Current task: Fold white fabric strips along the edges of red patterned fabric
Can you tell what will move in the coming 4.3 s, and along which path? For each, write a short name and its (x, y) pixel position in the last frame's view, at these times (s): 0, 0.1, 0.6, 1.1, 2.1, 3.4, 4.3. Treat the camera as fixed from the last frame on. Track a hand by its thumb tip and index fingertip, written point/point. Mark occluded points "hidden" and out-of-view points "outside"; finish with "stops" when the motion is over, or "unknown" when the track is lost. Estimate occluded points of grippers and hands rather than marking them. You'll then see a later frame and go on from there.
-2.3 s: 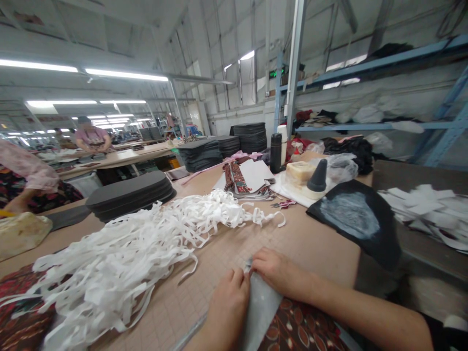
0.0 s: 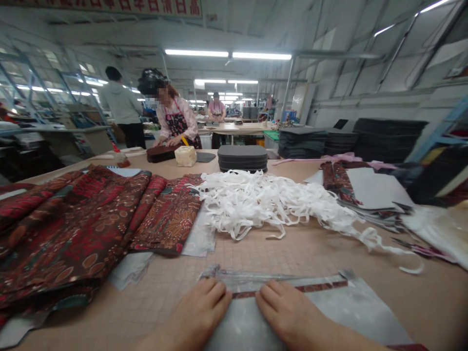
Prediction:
red patterned fabric panel with white backing: (282, 322) (278, 323) (276, 317) (264, 319) (259, 320) (255, 320) (297, 316)
left hand: (222, 304)/(233, 296) (217, 302)/(228, 297) (202, 313)/(207, 312) (193, 310)/(197, 313) (198, 319)/(200, 328) (198, 308)/(206, 302) unknown
right hand: (265, 316)/(259, 307) (275, 311)/(268, 306) (224, 302)/(219, 308) (216, 304)/(215, 304) (229, 295)/(217, 302) (207, 284)/(201, 289) (338, 299)/(327, 301)

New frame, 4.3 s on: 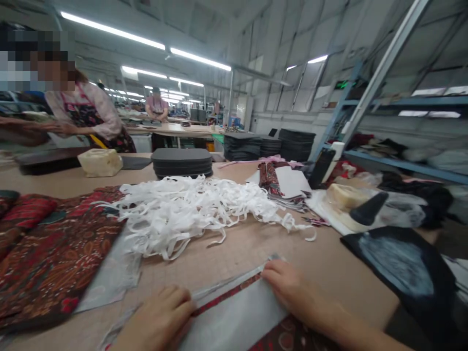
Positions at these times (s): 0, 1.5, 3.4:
red patterned fabric panel with white backing: (235, 320) (282, 310) (243, 314)
right hand: (268, 286)/(260, 291) (277, 259)/(274, 257) (260, 285)/(259, 292)

